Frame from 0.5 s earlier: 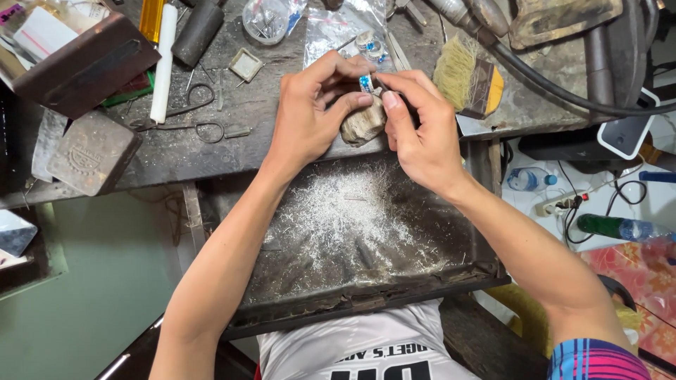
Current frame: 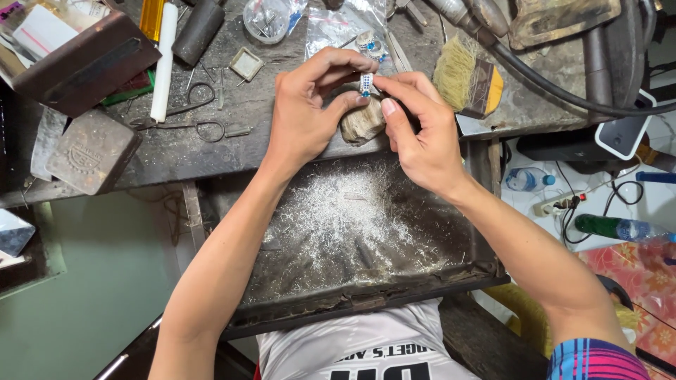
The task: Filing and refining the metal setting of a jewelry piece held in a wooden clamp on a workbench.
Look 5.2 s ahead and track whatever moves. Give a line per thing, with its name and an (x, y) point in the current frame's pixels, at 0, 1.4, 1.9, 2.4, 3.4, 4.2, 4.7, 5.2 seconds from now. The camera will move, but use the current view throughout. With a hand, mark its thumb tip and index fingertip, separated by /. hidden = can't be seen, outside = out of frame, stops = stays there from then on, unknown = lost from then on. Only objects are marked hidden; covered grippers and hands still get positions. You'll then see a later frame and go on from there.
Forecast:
silver ring with blue stone: (367, 85) (366, 75) (367, 78) (367, 79) (359, 72) (368, 83) (368, 86) (360, 91)
left hand: (362, 95)/(367, 68) (369, 88)/(369, 59) (367, 86)/(365, 67) (365, 82)/(366, 68) (347, 63)/(361, 81) (369, 96)/(363, 53) (367, 98)/(362, 54) (361, 97)/(360, 85)
right hand: (388, 102)/(374, 82) (386, 93)/(384, 67) (381, 93)/(380, 71) (379, 93)/(380, 75) (373, 89)/(374, 72) (378, 90)/(377, 69) (376, 92)/(377, 81) (375, 93)/(373, 78)

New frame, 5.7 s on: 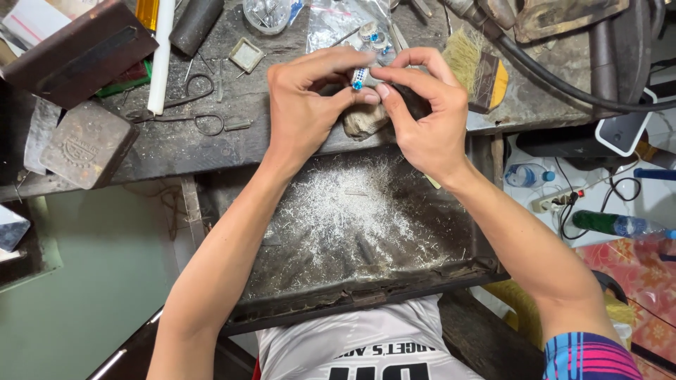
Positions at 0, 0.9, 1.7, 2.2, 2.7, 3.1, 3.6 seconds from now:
silver ring with blue stone: (359, 79) (378, 82) (378, 88) stops
dark-handled graver tool: (414, 102) (428, 96) (424, 84) (415, 88) stops
left hand: (378, 87)/(374, 57) (374, 83)/(381, 62) (369, 90)/(373, 86) stops
right hand: (381, 83)/(375, 68) (397, 81)/(389, 67) (398, 83)/(388, 80) (399, 86)/(403, 88) (400, 86)/(412, 94) (398, 85)/(412, 92) (397, 83)/(403, 82)

